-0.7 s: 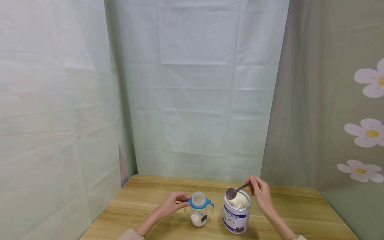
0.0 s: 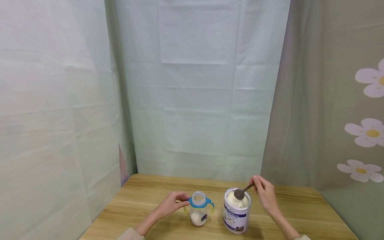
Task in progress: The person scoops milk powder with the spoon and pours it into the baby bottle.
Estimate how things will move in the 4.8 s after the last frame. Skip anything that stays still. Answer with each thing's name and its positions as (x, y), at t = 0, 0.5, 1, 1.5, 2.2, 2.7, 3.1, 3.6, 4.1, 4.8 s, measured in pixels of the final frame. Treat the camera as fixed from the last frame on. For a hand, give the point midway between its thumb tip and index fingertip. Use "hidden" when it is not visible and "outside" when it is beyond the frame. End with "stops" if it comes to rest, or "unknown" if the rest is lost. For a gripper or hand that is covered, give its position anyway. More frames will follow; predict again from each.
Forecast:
dark brown spoon: (245, 189) (244, 197) (246, 199) (247, 196) (247, 195) (245, 193) (242, 192) (240, 191) (236, 188) (231, 187)
right hand: (246, 181) (246, 184) (251, 188) (254, 190) (254, 191) (252, 190) (250, 188) (248, 186) (244, 184) (240, 183)

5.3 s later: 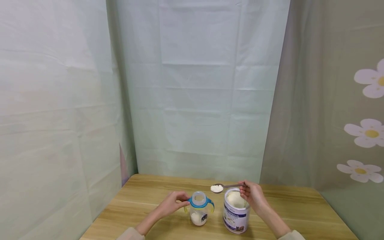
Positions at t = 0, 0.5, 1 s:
right hand: (235, 183) (231, 183) (227, 183)

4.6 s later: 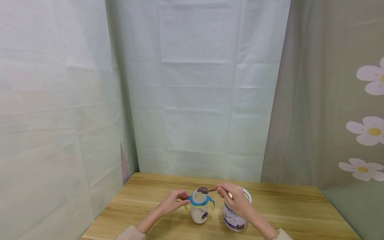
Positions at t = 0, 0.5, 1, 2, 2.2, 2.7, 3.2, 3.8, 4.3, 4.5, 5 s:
dark brown spoon: (208, 191) (209, 190) (212, 189) (222, 185) (223, 185) (228, 184) (233, 185) (240, 188) (237, 192) (236, 193) (240, 194)
right hand: (210, 191) (211, 190) (215, 187) (228, 181) (229, 181) (234, 181) (238, 180) (244, 180) (236, 187) (235, 188) (243, 186)

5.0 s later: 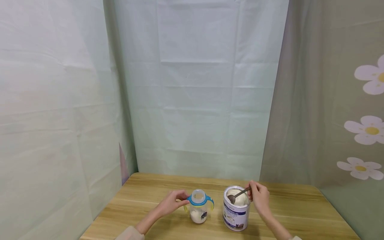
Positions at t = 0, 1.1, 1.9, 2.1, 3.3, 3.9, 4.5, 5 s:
dark brown spoon: (239, 194) (247, 193) (244, 189) (243, 189) (239, 186) (236, 185) (232, 185) (228, 185)
right hand: (242, 186) (254, 191) (251, 187) (250, 187) (247, 184) (243, 183) (239, 182) (235, 182)

